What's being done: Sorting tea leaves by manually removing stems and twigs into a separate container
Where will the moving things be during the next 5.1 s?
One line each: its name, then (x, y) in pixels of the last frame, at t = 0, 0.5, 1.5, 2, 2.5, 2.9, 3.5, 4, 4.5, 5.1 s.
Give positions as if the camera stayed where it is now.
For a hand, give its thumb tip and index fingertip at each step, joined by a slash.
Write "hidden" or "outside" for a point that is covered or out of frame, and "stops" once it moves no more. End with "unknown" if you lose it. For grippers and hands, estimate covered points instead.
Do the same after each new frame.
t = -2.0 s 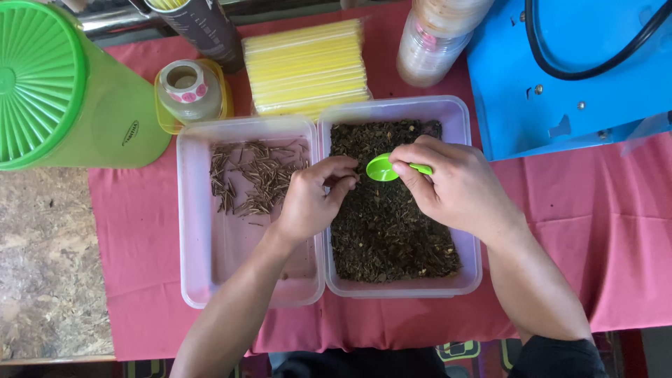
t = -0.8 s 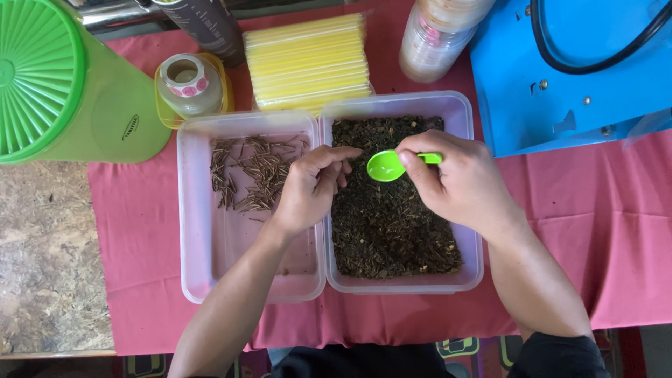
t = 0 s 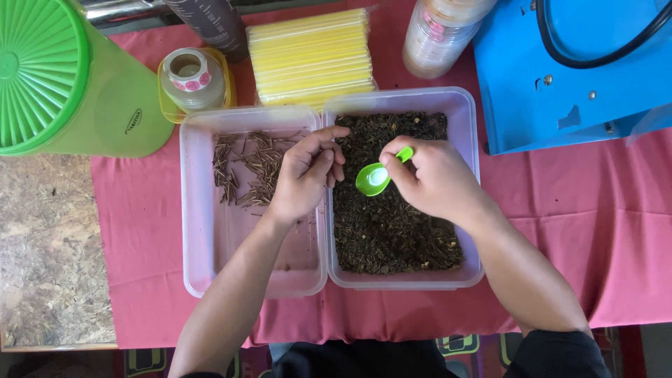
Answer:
green plastic spoon: (380, 174) (386, 170) (383, 171) (380, 174) (381, 173) (383, 167) (382, 168) (387, 157) (389, 157) (394, 153)
left hand: (328, 152)/(347, 136) (328, 150)/(341, 145) (314, 186)/(324, 180) (348, 195)/(351, 191) (350, 189)/(356, 187) (356, 185)/(347, 190) (350, 185)/(347, 188) (345, 180)/(346, 185) (323, 174)/(325, 186) (276, 169)/(276, 170)
right hand: (386, 152)/(383, 165) (397, 142)/(390, 154) (393, 147)/(390, 157) (387, 151)/(390, 167) (389, 146)/(385, 159) (397, 148)/(389, 159) (395, 149)/(388, 160) (398, 144)/(395, 152) (399, 141)/(396, 149) (406, 137)/(399, 141)

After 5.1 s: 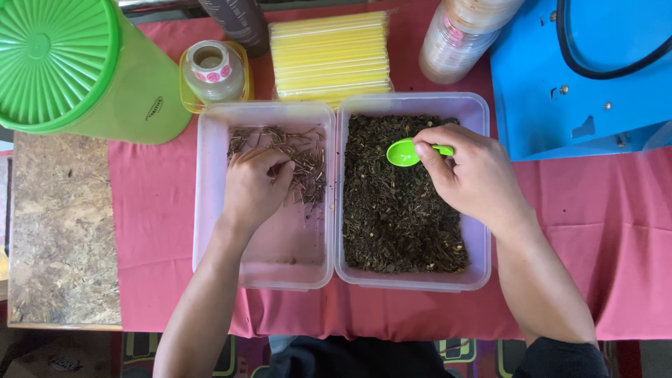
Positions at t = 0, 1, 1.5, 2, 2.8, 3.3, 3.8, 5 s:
green plastic spoon: (410, 152) (446, 136) (448, 144) (440, 157) (434, 158) (433, 139) (432, 151) (434, 166)
left hand: (290, 163)/(290, 164) (352, 163)/(339, 162) (368, 159)/(357, 166) (368, 151)/(359, 165) (362, 143)/(358, 155) (359, 142)/(365, 149) (347, 133)/(358, 134) (359, 145)/(364, 143)
right hand: (423, 138)/(415, 141) (450, 131)/(444, 138) (462, 131)/(461, 149) (445, 140)/(447, 162) (438, 141)/(434, 162) (447, 132)/(433, 133) (446, 138)/(434, 144) (440, 144)/(455, 168)

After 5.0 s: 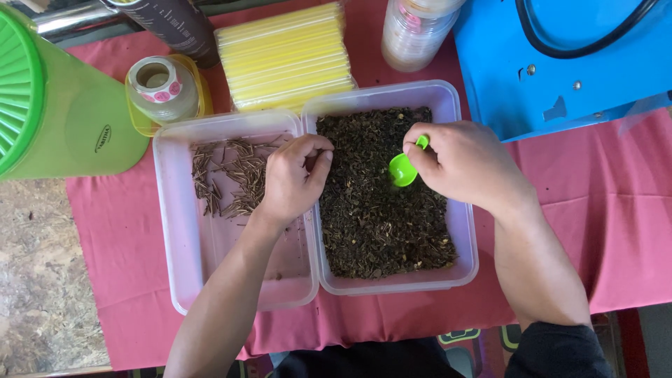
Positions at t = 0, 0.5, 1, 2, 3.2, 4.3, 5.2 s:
green plastic spoon: (405, 166) (417, 168) (403, 177) (400, 152) (375, 157) (396, 216) (399, 170)
left hand: (327, 150)/(332, 148) (327, 149)/(332, 149) (326, 151)/(332, 149) (334, 156)/(333, 158) (341, 168)/(338, 170) (328, 160)/(329, 167) (354, 171)/(361, 183)
right hand: (409, 142)/(427, 166) (420, 142)/(424, 167) (408, 154)/(410, 171) (418, 124)/(409, 135) (389, 138)/(384, 146) (384, 180)/(400, 199) (410, 142)/(410, 158)

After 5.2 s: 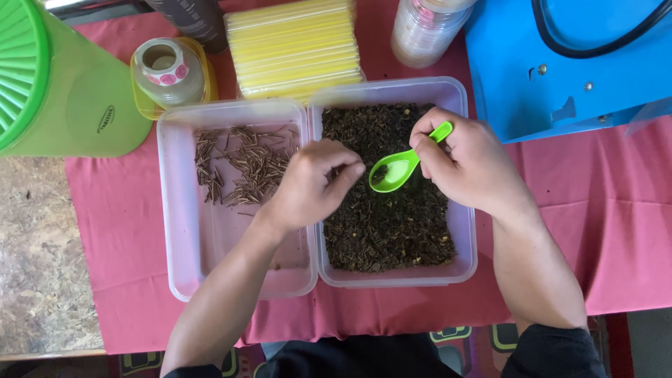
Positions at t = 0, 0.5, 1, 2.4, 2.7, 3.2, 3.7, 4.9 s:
green plastic spoon: (404, 164) (404, 157) (386, 160) (404, 155) (407, 150) (421, 187) (403, 213) (425, 146)
left hand: (360, 163)/(366, 176) (360, 166)/(364, 174) (304, 175)/(310, 175) (365, 169)/(369, 171) (359, 159)/(361, 163) (330, 148)/(335, 165) (331, 155)/(332, 164) (331, 147)/(333, 159)
right hand: (417, 136)/(417, 153) (421, 132)/(414, 143) (401, 139)/(392, 146) (419, 136)/(418, 145) (423, 135)/(425, 151) (427, 158)/(442, 172) (407, 194)/(404, 209) (428, 150)/(427, 149)

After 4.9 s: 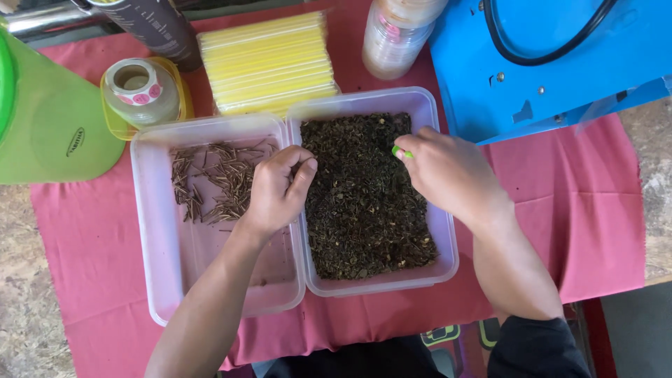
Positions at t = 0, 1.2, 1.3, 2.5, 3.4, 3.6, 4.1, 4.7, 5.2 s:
green plastic spoon: (400, 152) (390, 179) (396, 183) (391, 156) (358, 166) (365, 161) (341, 152) (343, 179) (397, 187)
left hand: (311, 158)/(314, 170) (303, 153)/(311, 167) (301, 153)/(311, 166) (321, 161)/(324, 163) (230, 168)/(231, 178) (241, 173)/(233, 188) (303, 140)/(309, 161) (312, 149)/(317, 159) (315, 154)/(317, 158)
right hand: (403, 156)/(403, 155) (396, 155)/(395, 174) (399, 162)/(403, 179) (403, 141)/(400, 153) (372, 155)/(360, 159) (378, 150)/(367, 150) (361, 157)/(344, 153) (364, 186)/(348, 184) (408, 168)/(405, 179)

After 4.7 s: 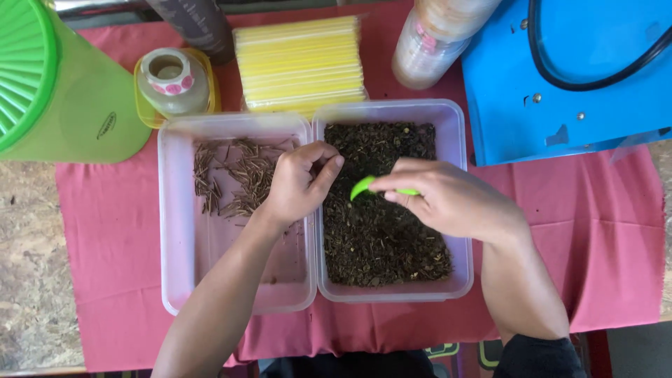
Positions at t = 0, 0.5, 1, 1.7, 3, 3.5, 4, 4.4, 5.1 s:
green plastic spoon: (366, 184) (419, 197) (397, 167) (425, 188) (416, 164) (401, 166) (385, 171) (407, 155) (381, 181)
left hand: (337, 151)/(340, 162) (339, 156)/(340, 160) (339, 152)/(339, 159) (341, 157)/(342, 161) (345, 166)/(344, 168) (348, 168)/(347, 171) (349, 174)/(346, 180) (341, 174)/(341, 177) (339, 151)/(340, 167)
right hand: (387, 193)/(370, 189) (433, 179)/(428, 189) (409, 157)/(409, 164) (445, 168)/(443, 177) (437, 148)/(429, 158) (424, 155)/(417, 167) (401, 154)/(400, 169) (419, 165)/(409, 144) (393, 168)/(398, 185)

